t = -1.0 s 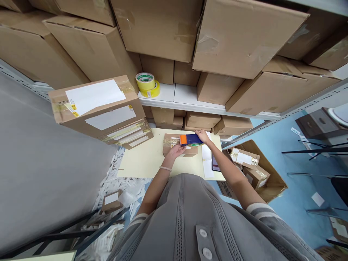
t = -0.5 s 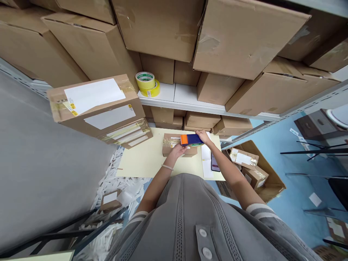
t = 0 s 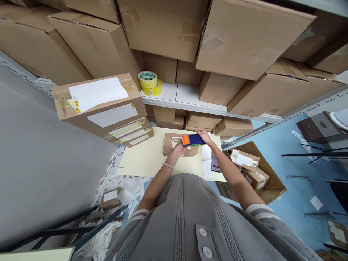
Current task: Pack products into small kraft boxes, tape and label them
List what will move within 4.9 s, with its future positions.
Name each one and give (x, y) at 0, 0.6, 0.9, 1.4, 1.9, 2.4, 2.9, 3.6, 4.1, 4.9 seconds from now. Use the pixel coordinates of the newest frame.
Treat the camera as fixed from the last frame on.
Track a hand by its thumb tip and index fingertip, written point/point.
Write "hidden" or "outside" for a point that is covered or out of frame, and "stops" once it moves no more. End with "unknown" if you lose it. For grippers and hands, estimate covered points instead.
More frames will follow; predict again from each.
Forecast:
orange and blue tape dispenser: (192, 140) (193, 140) (193, 140) (185, 138) (182, 140) (182, 140) (181, 140) (181, 140) (218, 137) (206, 141)
left hand: (189, 141)/(188, 138) (185, 140)/(185, 139) (184, 143)/(183, 138) (160, 140)/(159, 136) (164, 140)/(161, 139) (165, 140)/(163, 139) (163, 139)/(162, 136) (170, 144)/(170, 133) (171, 140)/(171, 132) (172, 140)/(170, 132)
right hand: (195, 131)/(202, 136) (196, 131)/(202, 136) (195, 132)/(202, 137) (189, 131)/(196, 136) (187, 131)/(193, 139) (188, 132)/(191, 140) (188, 132)/(191, 141) (185, 132)/(189, 141) (220, 130)/(223, 137) (206, 134)/(209, 136)

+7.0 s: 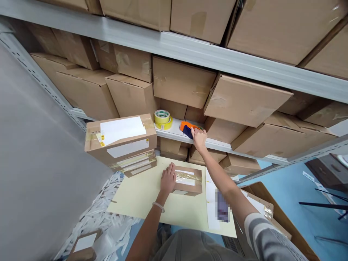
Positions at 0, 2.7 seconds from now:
right hand: (191, 127)/(193, 133) (201, 176)/(198, 182)

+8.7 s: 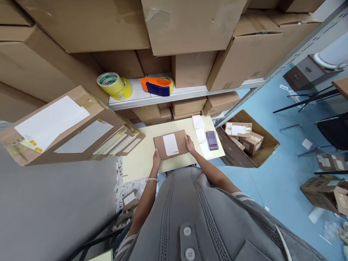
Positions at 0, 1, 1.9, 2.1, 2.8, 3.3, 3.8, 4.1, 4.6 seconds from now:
white shipping label: (206, 149) (206, 149) (199, 148) (199, 147) (191, 145) (181, 139) (163, 127) (159, 133) (170, 140)
left hand: (156, 148)/(161, 148) (187, 149)/(189, 146) (199, 145)/(199, 142) (198, 145)/(197, 141) (187, 144)/(189, 139) (177, 136)/(179, 133) (175, 135)/(173, 120) (167, 139)/(172, 124) (169, 142)/(175, 129)
right hand: (186, 137)/(184, 135) (205, 152)/(209, 151) (205, 136)/(204, 131) (196, 135)/(194, 137) (195, 129)/(194, 130) (193, 122)/(191, 125) (175, 127)/(175, 129) (172, 132)/(166, 136) (174, 135)/(172, 138)

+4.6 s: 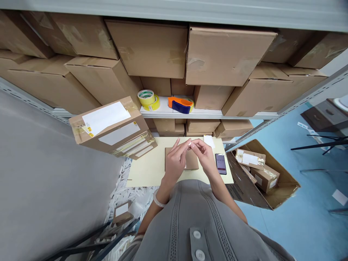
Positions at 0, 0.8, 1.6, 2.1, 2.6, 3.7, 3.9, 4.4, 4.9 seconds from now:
white shipping label: (185, 150) (160, 154) (118, 173) (139, 160) (165, 151) (67, 204) (23, 256) (37, 255) (87, 188)
label backing paper: hidden hidden hidden hidden hidden (94, 178) (86, 171) (33, 192) hidden
left hand: (186, 150)/(193, 140) (154, 156)/(155, 144) (108, 191)/(105, 176) (130, 174)/(130, 161) (162, 152)/(163, 144) (15, 241)/(20, 242) outside outside (71, 205)/(66, 202)
right hand: (192, 144)/(188, 147) (154, 149)/(156, 153) (101, 183)/(107, 188) (129, 164)/(130, 170) (164, 147)/(162, 151) (114, 154)/(118, 157) (98, 158)/(103, 161) (58, 190)/(49, 176) (88, 190)/(82, 180)

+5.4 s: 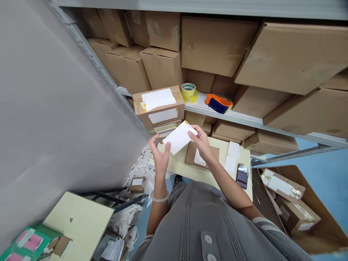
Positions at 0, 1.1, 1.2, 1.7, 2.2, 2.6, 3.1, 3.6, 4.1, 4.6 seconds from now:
white shipping label: (180, 137) (205, 154) (203, 154) (202, 154) (201, 154) (201, 154) (201, 154) (202, 153) (202, 154) (203, 157)
left hand: (169, 143)/(162, 136) (205, 160)/(201, 163) (203, 161)/(200, 165) (202, 161)/(201, 165) (202, 161)/(200, 164) (204, 161)/(201, 172) (205, 161)/(202, 170) (185, 152)/(186, 158) (187, 158)/(188, 155) (188, 159)/(188, 160)
right hand: (188, 131)/(187, 129) (209, 146)/(209, 145) (207, 148)/(207, 147) (204, 148)/(202, 147) (204, 149)/(203, 147) (203, 148)/(205, 146) (203, 147)/(205, 146) (219, 151)/(223, 149) (216, 165)/(215, 162) (220, 168)/(218, 163)

